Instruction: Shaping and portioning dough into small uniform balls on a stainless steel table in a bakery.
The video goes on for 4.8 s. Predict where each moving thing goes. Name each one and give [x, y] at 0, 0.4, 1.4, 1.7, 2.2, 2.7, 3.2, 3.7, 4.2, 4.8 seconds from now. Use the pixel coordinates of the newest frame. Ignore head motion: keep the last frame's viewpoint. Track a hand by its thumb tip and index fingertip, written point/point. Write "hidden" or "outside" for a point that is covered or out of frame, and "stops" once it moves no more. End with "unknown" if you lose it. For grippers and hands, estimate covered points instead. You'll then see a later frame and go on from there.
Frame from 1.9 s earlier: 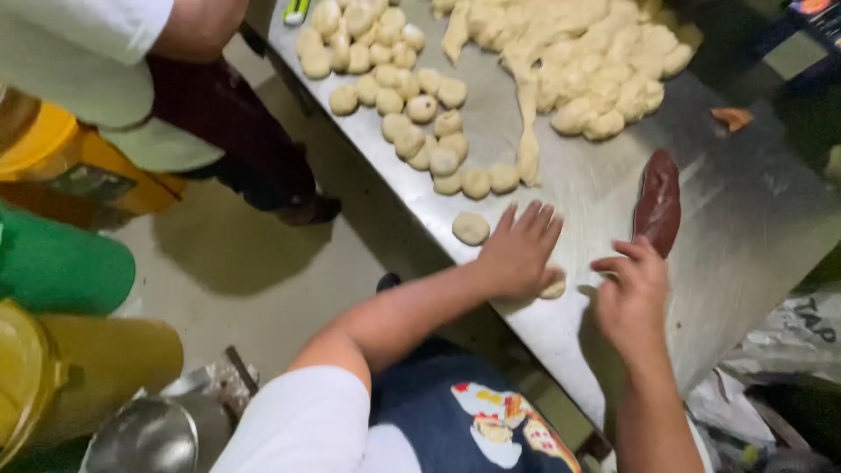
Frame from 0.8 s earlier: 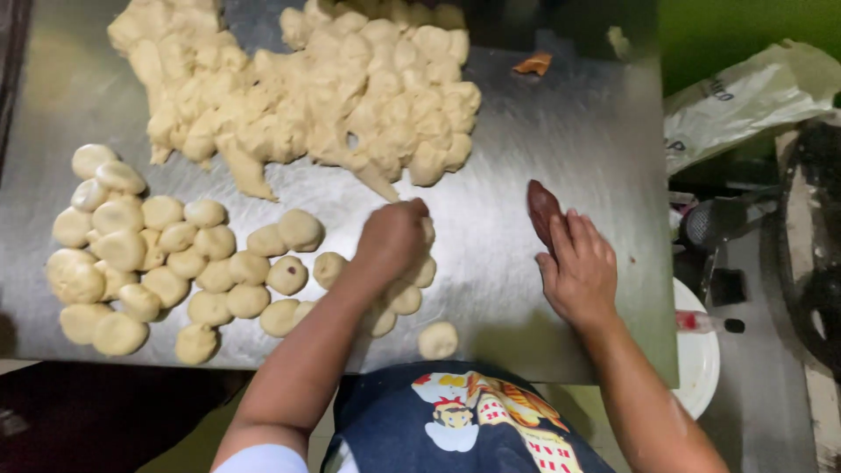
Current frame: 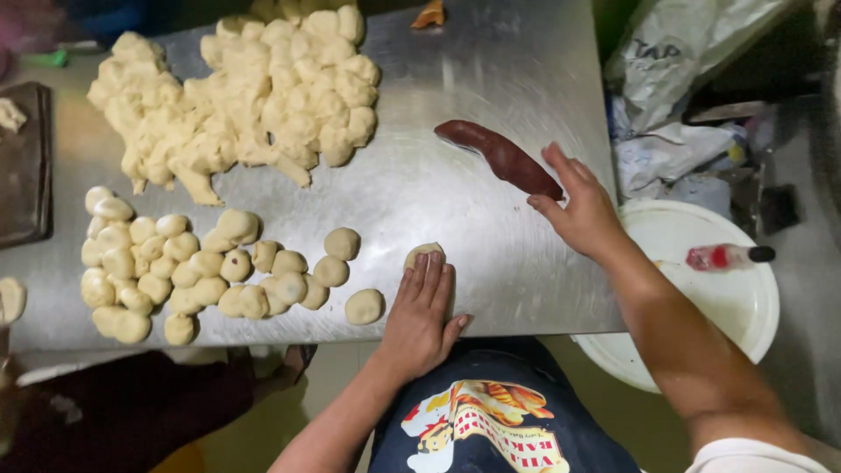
pale dough piece: [424, 258] [427, 269] [483, 284] [470, 263] [488, 283] [285, 232] stops
pale dough piece: hidden hidden hidden hidden hidden hidden [341, 254] [440, 257] [474, 257] [494, 276]
left hand: [469, 317]/[450, 265] [392, 280]/[407, 253] [471, 302]/[477, 279] [469, 305]/[446, 254] [411, 269]/[411, 248] [260, 136]/[255, 127] [283, 254]/[312, 251] [469, 313]/[448, 278] [437, 292]/[440, 274] [455, 306]/[463, 283]
right hand: [530, 203]/[550, 148] [521, 237]/[532, 234] [492, 292]/[482, 296] [470, 266]/[478, 250] [478, 292]/[474, 282] [285, 267]/[271, 253] [518, 188]/[538, 138] [532, 204]/[545, 199] [449, 283]/[447, 248] [484, 275]/[487, 276]

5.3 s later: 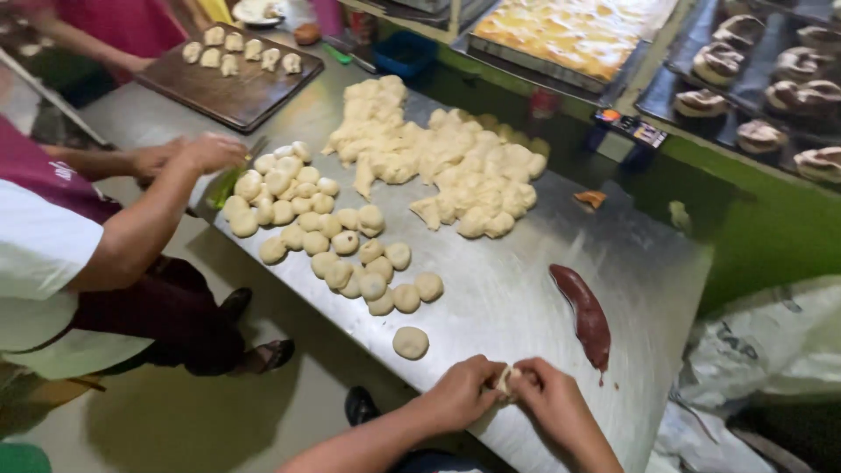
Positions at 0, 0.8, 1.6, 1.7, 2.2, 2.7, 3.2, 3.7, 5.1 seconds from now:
pale dough piece: [506, 382] [430, 250] [425, 241] stops
pale dough piece: hidden [437, 212] [527, 376] [521, 376] [501, 389] [518, 383] [514, 398] [442, 293] [442, 293]
pale dough piece: hidden hidden hidden hidden hidden hidden hidden [427, 207] [505, 406]
left hand: [503, 392]/[502, 387] [431, 212]/[434, 207] [505, 399]/[527, 369] [483, 359]/[519, 327] [505, 391]/[514, 381] [499, 385]/[522, 341] [482, 326]/[494, 310] [422, 191]/[442, 189] [493, 374]/[519, 324]
right hand: [513, 380]/[511, 375] [425, 264]/[423, 255] [580, 373]/[590, 379] [545, 385]/[551, 368] [487, 411]/[510, 371] [527, 379]/[539, 385] [523, 407]/[525, 381] [563, 314]/[573, 309] [502, 408]/[518, 417]

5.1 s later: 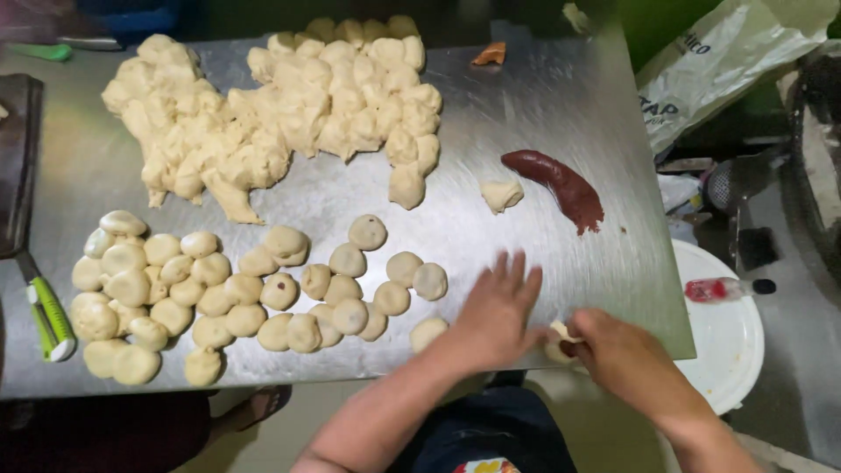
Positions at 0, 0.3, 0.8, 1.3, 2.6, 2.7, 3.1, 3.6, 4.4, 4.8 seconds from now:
dark red filling log: [562, 184] [562, 184] [562, 184] [562, 184] [558, 166] [554, 169] [558, 182] [557, 175] stops
pale dough piece: [562, 340] [548, 303] [524, 293] [522, 287] [305, 201] stops
pale dough piece: [499, 194] [499, 194] [499, 194] [499, 194] [509, 182] [510, 188] [519, 310] [508, 300] [556, 302] [552, 293]
left hand: [549, 335]/[538, 267] [555, 291]/[547, 287] [523, 280]/[493, 245] [528, 273]/[520, 273] [502, 204]/[506, 201] [506, 196]/[502, 193] [588, 382]/[539, 320] [493, 296]/[507, 271] [548, 303]/[548, 263] [551, 306]/[553, 295]
right hand: [564, 347]/[584, 345] [558, 309]/[560, 301] [536, 265]/[548, 258] [537, 256]/[545, 259] [565, 213]/[579, 180] [568, 213]/[584, 182] [589, 255]/[600, 265] [511, 308]/[513, 298] [564, 308]/[561, 300] [570, 297]/[558, 274]

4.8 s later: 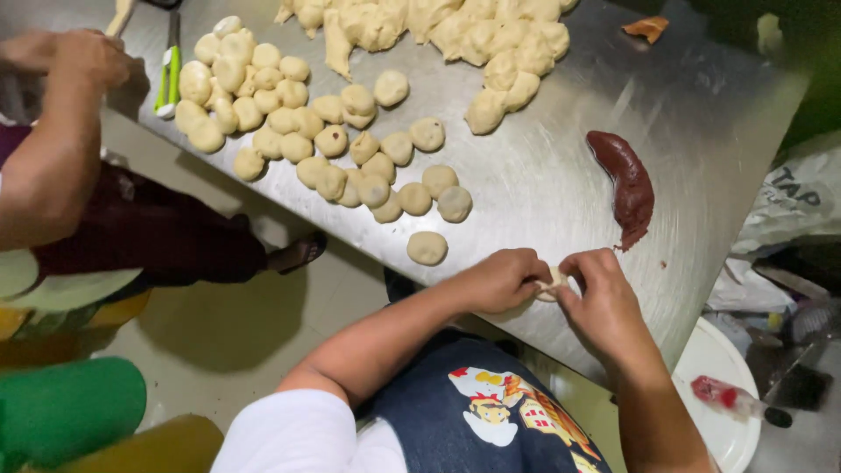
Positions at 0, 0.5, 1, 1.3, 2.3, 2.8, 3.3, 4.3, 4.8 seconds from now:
dark red filling log: [628, 184] [628, 184] [631, 173] [634, 178] [628, 163] stops
pale dough piece: [551, 282] [452, 139] stops
pale dough piece: [485, 112] [518, 84] [534, 242] [535, 261] [544, 284] [556, 261] [556, 240] [555, 231] [554, 253]
left hand: [540, 287]/[548, 281] [504, 112]/[506, 103] [522, 240]/[545, 238] [531, 319]/[548, 277] [511, 283]/[546, 264] [557, 273]/[559, 236] [549, 218]/[540, 203] [540, 201]/[539, 191] [537, 241]/[558, 205]
right hand: [562, 291]/[565, 266] [455, 186]/[457, 172] [622, 204]/[644, 199] [612, 249]/[622, 249] [542, 288]/[551, 276] [574, 220]/[590, 232] outside outside unknown

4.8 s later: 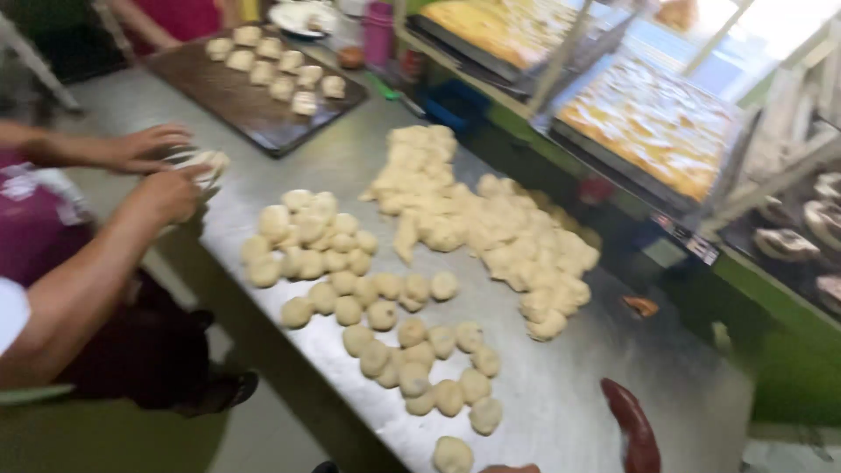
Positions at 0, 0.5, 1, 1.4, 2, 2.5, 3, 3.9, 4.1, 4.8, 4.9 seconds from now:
pale dough piece: outside outside outside outside [410, 271] [361, 247] stops
pale dough piece: hidden hidden hidden hidden [533, 314] [540, 297] outside outside outside outside outside
left hand: outside/[553, 443] outside outside outside [404, 295]/[408, 260] [524, 308]/[533, 303] [509, 471]/outside outside outside/[560, 456] outside outside/[562, 461]

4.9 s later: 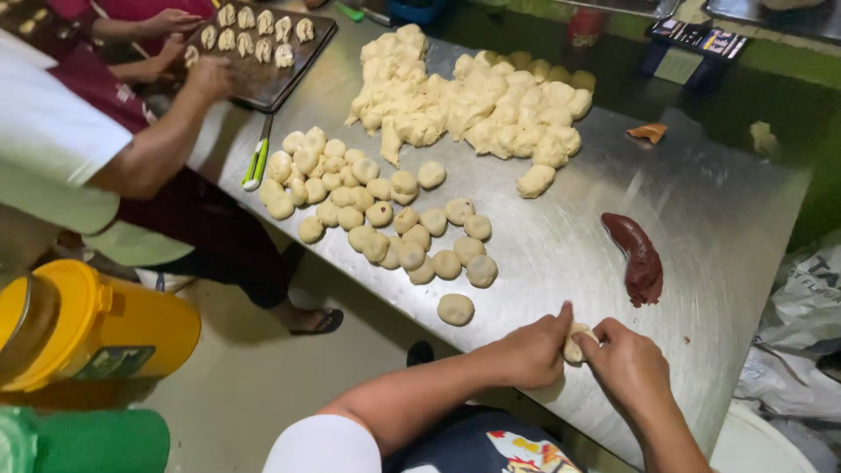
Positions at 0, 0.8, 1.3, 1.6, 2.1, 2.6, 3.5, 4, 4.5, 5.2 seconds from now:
pale dough piece: [578, 343] [557, 313] [529, 295] [427, 158] hidden hidden hidden hidden hidden hidden
pale dough piece: [535, 181] [535, 181] [535, 181] [535, 181] [544, 155] [543, 327] [545, 343] [546, 357] [574, 363] [572, 342]
left hand: [563, 355]/[570, 301] [551, 342]/[574, 332] [531, 316]/[541, 295] [466, 205]/[461, 183] [543, 165]/[551, 162] [530, 340]/[538, 327] [498, 344]/[524, 338] [529, 352]/[549, 342] [579, 359]/[571, 353] [564, 351]/[566, 347]
right hand: [581, 338]/[598, 349] [579, 368]/[575, 334] [623, 296]/[673, 256] [609, 277]/[660, 246] [632, 277]/[642, 267] [627, 282]/[641, 283] [526, 353]/[560, 323] [557, 374]/[568, 357] [582, 371]/[576, 358] [577, 353]/[582, 353]

